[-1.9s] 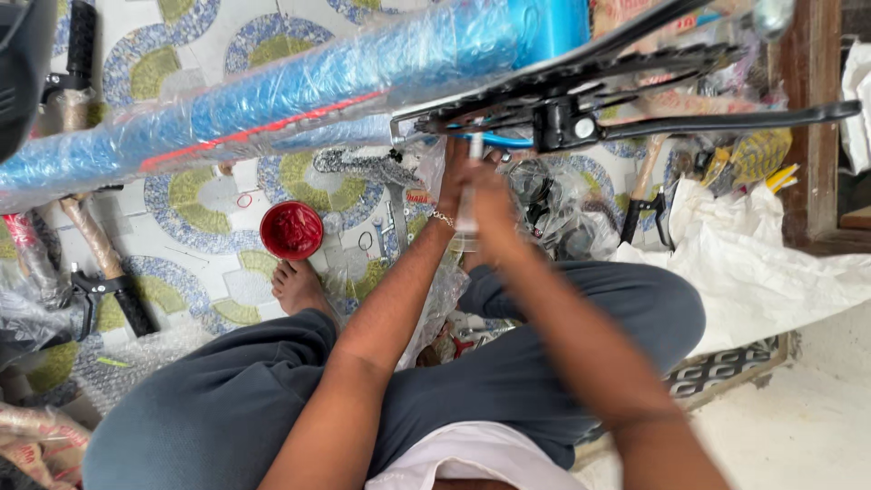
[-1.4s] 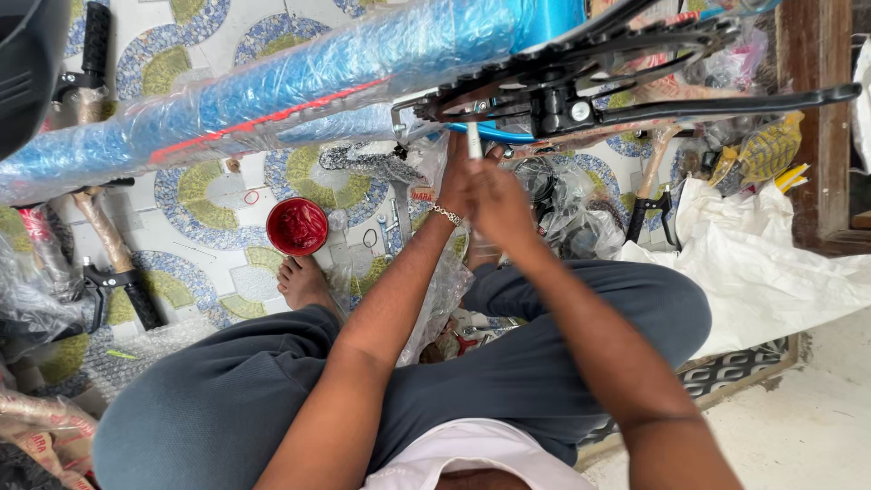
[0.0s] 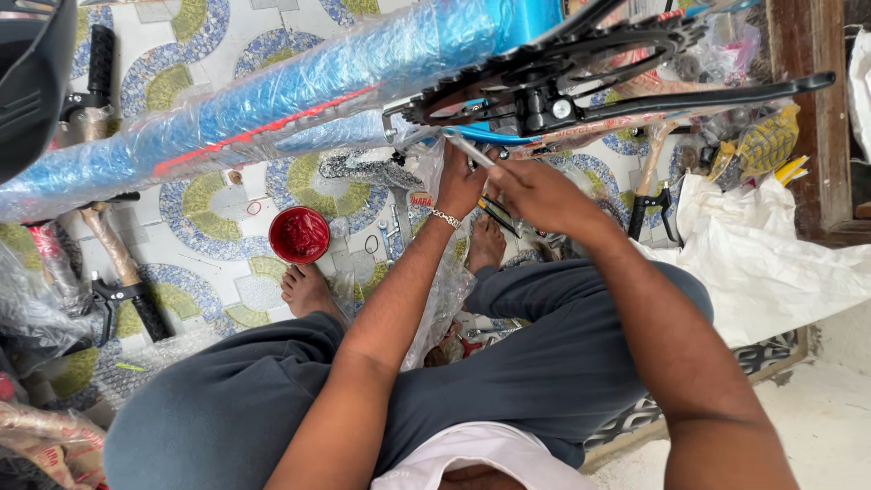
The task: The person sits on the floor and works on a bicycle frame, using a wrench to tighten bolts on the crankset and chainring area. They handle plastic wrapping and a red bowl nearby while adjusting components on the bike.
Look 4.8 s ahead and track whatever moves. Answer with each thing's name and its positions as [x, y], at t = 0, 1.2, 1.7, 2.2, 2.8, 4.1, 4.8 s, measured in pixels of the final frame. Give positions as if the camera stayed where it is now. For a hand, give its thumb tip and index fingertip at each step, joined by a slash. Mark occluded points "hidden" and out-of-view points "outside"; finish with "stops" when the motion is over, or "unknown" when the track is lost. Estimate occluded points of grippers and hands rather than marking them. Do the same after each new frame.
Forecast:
silver combination wrench: [493, 167] [432, 180] [391, 169] [503, 170] [521, 167] [513, 171] [421, 175]
left hand: [494, 160]/[471, 129] [483, 163]/[467, 137] [488, 153]/[447, 122] [476, 156]/[460, 134] [485, 150]/[463, 125] [489, 150]/[466, 118] [475, 160]/[438, 146]
right hand: [494, 172]/[499, 195] [444, 156]/[429, 166] [398, 164]/[384, 168] [496, 164]/[491, 183] [509, 143]/[502, 165] [504, 157]/[496, 174] [421, 165]/[408, 175]

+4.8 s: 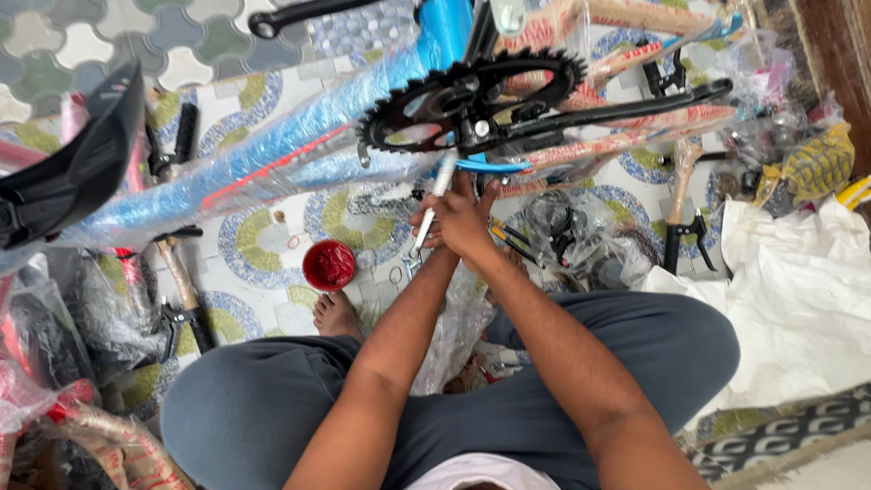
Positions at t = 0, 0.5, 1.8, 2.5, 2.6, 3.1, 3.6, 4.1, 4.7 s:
silver combination wrench: [433, 207] [517, 205] [498, 207] [471, 212] [459, 213] [428, 197] [522, 196] [506, 199] [465, 188]
left hand: [492, 195]/[458, 185] [500, 191]/[466, 160] [498, 196]/[465, 158] [484, 182]/[460, 164] [464, 189]/[445, 188] [504, 190]/[475, 180] [503, 189]/[472, 159] [504, 198]/[474, 161] [459, 222]/[448, 175]
right hand: [432, 198]/[422, 208] [505, 187]/[507, 203] [495, 198]/[493, 219] [475, 202]/[467, 201] [465, 194]/[456, 198] [441, 180]/[426, 188] [511, 179]/[511, 207] [500, 187]/[495, 207] [464, 190]/[458, 205]

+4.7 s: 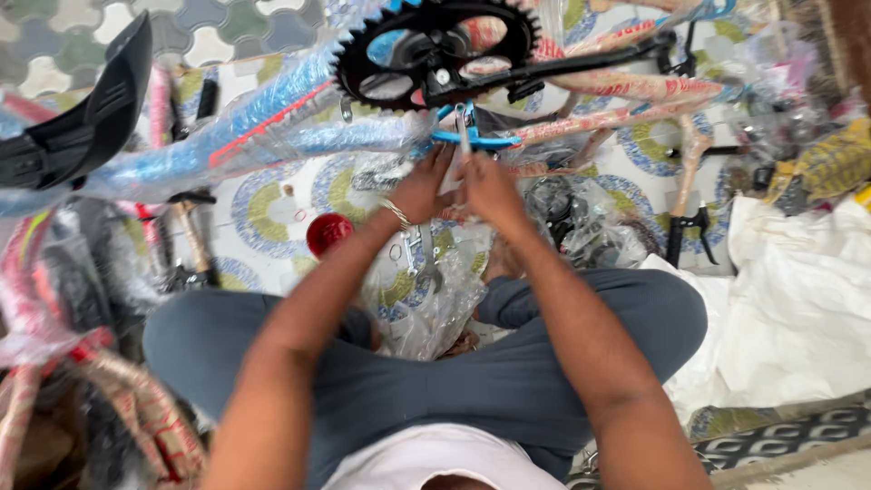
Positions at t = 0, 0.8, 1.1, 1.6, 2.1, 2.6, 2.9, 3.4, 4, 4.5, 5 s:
silver combination wrench: [470, 162] [435, 195] [419, 191] [483, 161] [442, 154] [475, 152] [482, 150] [446, 173] [493, 169] [443, 184] [487, 169]
left hand: [463, 195]/[455, 150] [443, 168]/[461, 124] [427, 173]/[440, 130] [448, 139]/[457, 157] [449, 124]/[463, 146] [451, 131]/[454, 149] [447, 149]/[455, 144] [449, 141]/[466, 158] [439, 140]/[455, 156] [449, 145]/[466, 166] [452, 145]/[464, 159]
right hand: [468, 163]/[463, 178] [437, 178]/[432, 175] [420, 185]/[415, 178] [472, 150]/[472, 170] [439, 144]/[426, 154] [467, 138]/[467, 163] [470, 136]/[470, 164] [446, 159]/[430, 171] [475, 150]/[477, 178] [445, 159]/[428, 170] [478, 150]/[481, 180]

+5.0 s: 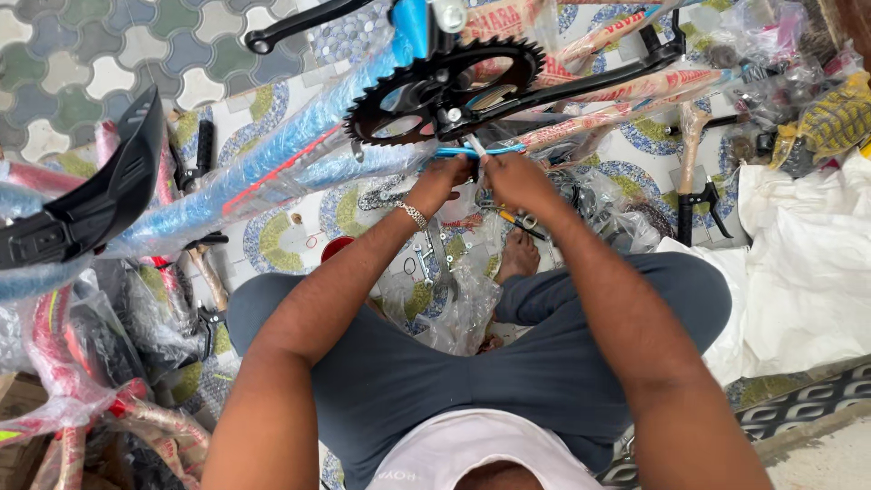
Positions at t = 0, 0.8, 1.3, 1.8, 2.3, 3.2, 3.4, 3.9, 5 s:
silver combination wrench: [497, 174] [461, 212] [509, 176] [527, 193] [452, 185] [507, 196] [521, 190] [489, 206] [507, 201]
left hand: [458, 156]/[471, 167] [453, 167]/[468, 179] [473, 179]/[459, 146] [475, 188]/[468, 140] [446, 160]/[453, 155] [446, 157]/[465, 173] [448, 156]/[466, 170] [453, 159]/[469, 177] [451, 155]/[466, 158]
right hand: [486, 157]/[492, 186] [451, 193]/[442, 213] [488, 157]/[501, 188] [502, 161]/[507, 188] [453, 170]/[438, 187] [489, 175]/[498, 195] [499, 167]/[510, 193] [482, 173]/[474, 196] [490, 175]/[491, 196]

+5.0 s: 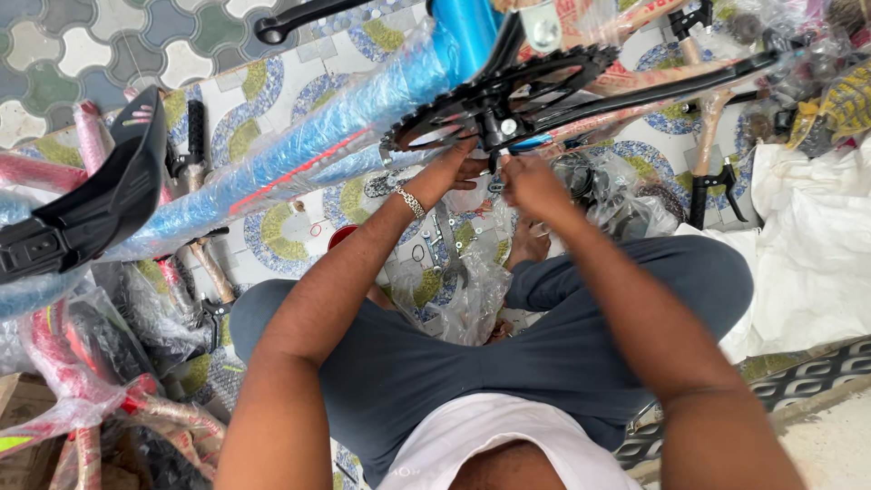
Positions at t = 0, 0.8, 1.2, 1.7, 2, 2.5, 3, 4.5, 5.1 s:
silver combination wrench: [521, 186] [529, 170] [513, 190] [498, 202] [472, 197] [489, 183] [525, 171] [537, 206] [520, 179]
left hand: [465, 137]/[479, 140] [454, 139]/[471, 139] [464, 143]/[475, 151] [469, 152]/[476, 156] [467, 155]/[473, 158] [460, 141]/[475, 150] [465, 150]/[490, 153] [490, 158]/[488, 151] [501, 164]/[501, 157]
right hand: [505, 158]/[505, 181] [509, 151]/[517, 178] [497, 160]/[499, 188] [496, 172]/[485, 192] [472, 183]/[460, 192] [488, 184]/[480, 204] [513, 156]/[515, 180] [535, 221]/[536, 236] [507, 163]/[509, 190]

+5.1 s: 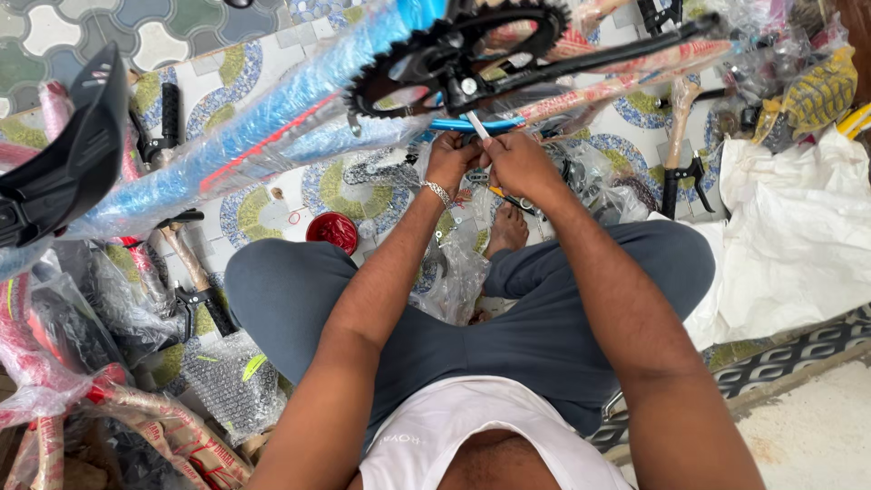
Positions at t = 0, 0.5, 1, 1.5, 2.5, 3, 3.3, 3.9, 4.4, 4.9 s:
silver combination wrench: [498, 155] [521, 149] [519, 156] [448, 164] [494, 157] [477, 168] [488, 164] [471, 166] [463, 175] [502, 152]
left hand: [480, 142]/[479, 135] [453, 138]/[458, 136] [453, 137]/[459, 138] [451, 150]/[453, 150] [474, 137]/[479, 145] [479, 147]/[483, 154] [481, 143]/[481, 155] [481, 146]/[487, 145] [487, 141]/[491, 140] [485, 134]/[489, 137]
right hand: [485, 139]/[487, 167] [502, 128]/[504, 155] [502, 131]/[499, 152] [451, 147]/[437, 165] [485, 141]/[489, 170] [476, 145]/[461, 167] [477, 143]/[474, 169] [468, 150]/[462, 169] [467, 149]/[456, 165] [493, 131]/[493, 160]

